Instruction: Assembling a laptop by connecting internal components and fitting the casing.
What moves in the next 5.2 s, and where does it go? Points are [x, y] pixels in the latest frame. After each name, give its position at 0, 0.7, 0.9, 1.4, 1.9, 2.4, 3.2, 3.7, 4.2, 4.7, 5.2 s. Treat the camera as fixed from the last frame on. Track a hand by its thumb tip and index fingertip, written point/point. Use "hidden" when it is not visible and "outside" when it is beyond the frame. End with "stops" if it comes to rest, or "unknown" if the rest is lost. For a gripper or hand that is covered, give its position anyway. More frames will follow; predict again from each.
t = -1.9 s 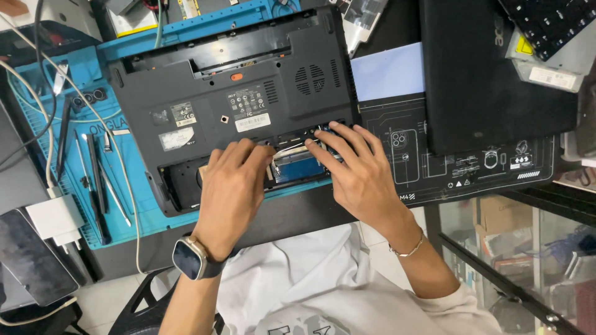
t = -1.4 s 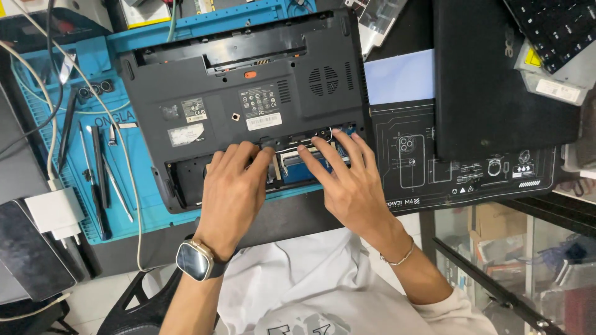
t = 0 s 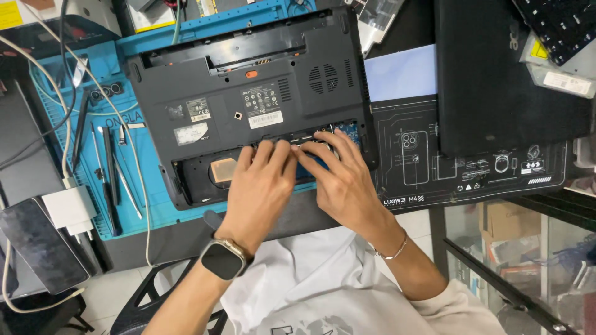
thin white antenna wire: [299, 142] [293, 147] [288, 148] [289, 147] [295, 146] [286, 148] [271, 151] [263, 151] stops
left hand: [284, 172]/[288, 149] [278, 175]/[288, 152] [270, 172]/[280, 146] [271, 169]/[285, 149] [274, 168]/[286, 153] [274, 144]/[285, 135] [241, 163]/[247, 153] [239, 170]/[246, 148] [253, 169]/[261, 155] [251, 175]/[261, 153] [257, 166]/[257, 155]
right hand: [322, 169]/[298, 148] [326, 169]/[297, 146] [326, 170]/[297, 147] [321, 161]/[297, 144] [327, 166]/[301, 145] [323, 165]/[297, 145] [322, 164]/[288, 147] [311, 173]/[274, 151] [300, 171]/[275, 148] [309, 172]/[277, 148] [303, 178]/[274, 148]

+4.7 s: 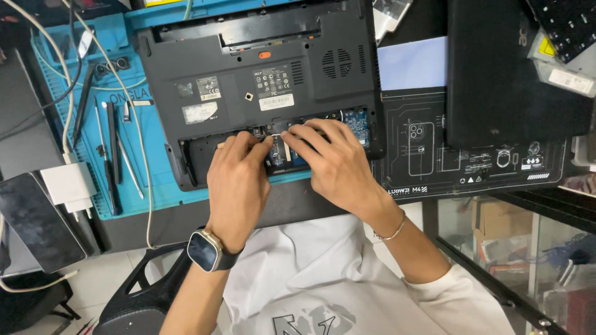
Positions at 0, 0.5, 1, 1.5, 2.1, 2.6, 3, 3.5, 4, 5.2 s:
thin white antenna wire: [277, 135] [273, 137] [274, 133] [276, 135] [280, 135] [272, 137] [274, 133] [280, 135] [291, 133] [275, 139]
left hand: [259, 161]/[270, 138] [265, 152]/[266, 141] [266, 155]/[269, 133] [265, 158]/[268, 137] [270, 166]/[274, 136] [259, 150]/[260, 143] [266, 136]/[265, 135] [269, 130]/[262, 128] [262, 156]/[273, 140] [266, 186]/[267, 165]
right hand: [316, 160]/[286, 134] [310, 166]/[283, 135] [298, 157]/[279, 132] [311, 172]/[282, 134] [321, 160]/[287, 135] [305, 156]/[282, 133] [309, 163]/[281, 134] [318, 165]/[284, 139] [316, 167]/[288, 142] [297, 168]/[283, 147]

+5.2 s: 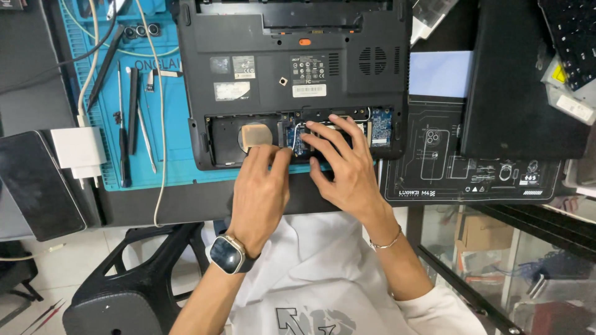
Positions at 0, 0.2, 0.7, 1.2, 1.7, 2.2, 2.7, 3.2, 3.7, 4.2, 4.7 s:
left hand: [282, 173]/[288, 152] [283, 180]/[293, 155] [294, 166]/[297, 153] [283, 158]/[288, 142] [282, 151]/[285, 142] [301, 144]/[298, 134] [276, 144]/[286, 131] [279, 151]/[280, 138] [290, 161]/[293, 146] [288, 161]/[293, 151] [282, 148]/[283, 135]
right hand: [314, 159]/[305, 136] [313, 160]/[303, 134] [312, 164]/[298, 137] [315, 160]/[305, 140] [318, 160]/[309, 144] [318, 164]/[308, 143] [318, 174]/[303, 156] [318, 174]/[304, 154] [316, 186]/[301, 175] [316, 184]/[304, 165] [318, 183]/[305, 165]

